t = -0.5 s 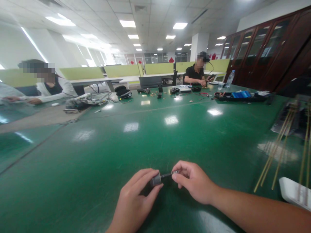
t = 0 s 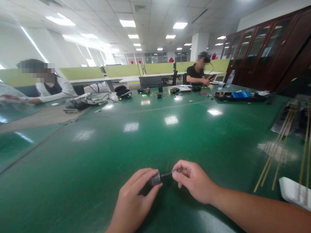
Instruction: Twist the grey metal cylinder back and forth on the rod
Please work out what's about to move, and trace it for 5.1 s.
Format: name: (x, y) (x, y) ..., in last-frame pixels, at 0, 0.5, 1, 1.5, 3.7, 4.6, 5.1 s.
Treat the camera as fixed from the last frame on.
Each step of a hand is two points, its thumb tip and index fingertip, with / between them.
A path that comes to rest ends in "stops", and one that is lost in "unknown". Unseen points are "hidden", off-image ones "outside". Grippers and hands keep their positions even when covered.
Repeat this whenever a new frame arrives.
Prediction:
grey metal cylinder with rod: (158, 178) (157, 178) (157, 178) (157, 177) (177, 195) hidden hidden
left hand: (157, 183)/(159, 173) (157, 181)/(158, 172) (155, 182)/(157, 173) (155, 182)/(157, 173) (179, 197)/(185, 189) unknown
right hand: (173, 175)/(173, 176) (173, 174)/(174, 175) (172, 173)/(173, 174) (173, 173)/(174, 174) (182, 198)/(175, 202) (178, 191)/(169, 202) (178, 192)/(170, 201)

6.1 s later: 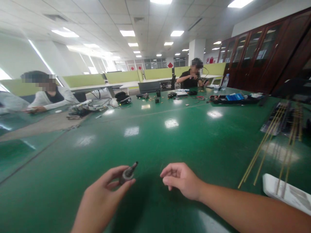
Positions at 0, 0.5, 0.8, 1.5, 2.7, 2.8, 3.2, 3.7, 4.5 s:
grey metal cylinder with rod: (129, 173) (156, 174) (159, 177) (159, 177) (155, 176) (155, 176) (154, 176) (153, 175) (152, 174)
left hand: (138, 176)/(133, 167) (155, 178)/(155, 170) (157, 181)/(158, 173) (157, 181)/(158, 173) (155, 180)/(155, 172) (154, 180)/(155, 172) (153, 180)/(154, 172) (152, 179)/(153, 171) (151, 178)/(151, 171)
right hand: (162, 183)/(161, 179) (166, 182)/(162, 166) (164, 181)/(161, 175) (163, 180)/(162, 177) (164, 176)/(163, 174) (164, 176)/(164, 174) (164, 175)/(164, 174) (165, 173)/(165, 172) (165, 171)/(166, 171)

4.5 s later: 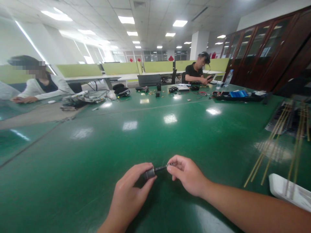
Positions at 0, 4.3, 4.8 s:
right hand: (167, 168)/(168, 168) (169, 196)/(161, 175) (170, 194)/(162, 174)

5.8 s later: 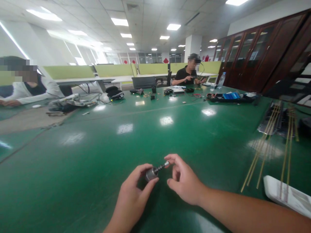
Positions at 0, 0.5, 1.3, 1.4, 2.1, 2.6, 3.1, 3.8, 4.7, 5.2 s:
grey metal cylinder with rod: (154, 172) (158, 175) (159, 177) (159, 177) (158, 177) (158, 177) (158, 177) (157, 176) (154, 174) (154, 174)
left hand: (154, 177)/(151, 166) (156, 180)/(157, 170) (157, 184)/(159, 172) (157, 183)/(159, 172) (156, 183)/(157, 172) (156, 183)/(157, 172) (157, 183)/(157, 172) (156, 182)/(157, 171) (154, 181)/(154, 170) (152, 180)/(152, 170)
right hand: (170, 182)/(165, 161) (165, 180)/(162, 171) (162, 181)/(161, 177) (163, 181)/(161, 177) (163, 179)/(161, 176) (163, 179)/(161, 176) (164, 178)/(162, 176) (165, 176)/(164, 176) (165, 172)/(165, 173) (165, 170)/(166, 171)

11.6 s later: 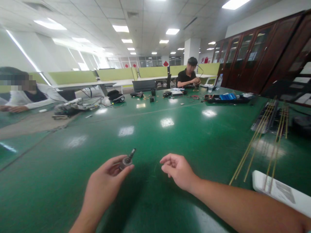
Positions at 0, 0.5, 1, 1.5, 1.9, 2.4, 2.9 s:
grey metal cylinder with rod: (127, 161) (148, 172) (152, 175) stops
left hand: (132, 165)/(126, 159) (147, 177)/(146, 169) (148, 179)/(150, 171) (149, 179)/(152, 172) (149, 180)/(151, 172) (148, 180)/(150, 173) (148, 181)/(149, 173)
right hand: (161, 169)/(160, 165) (160, 178)/(157, 163) (158, 180)/(156, 171) (156, 178)/(155, 174) (157, 177)/(155, 175) stops

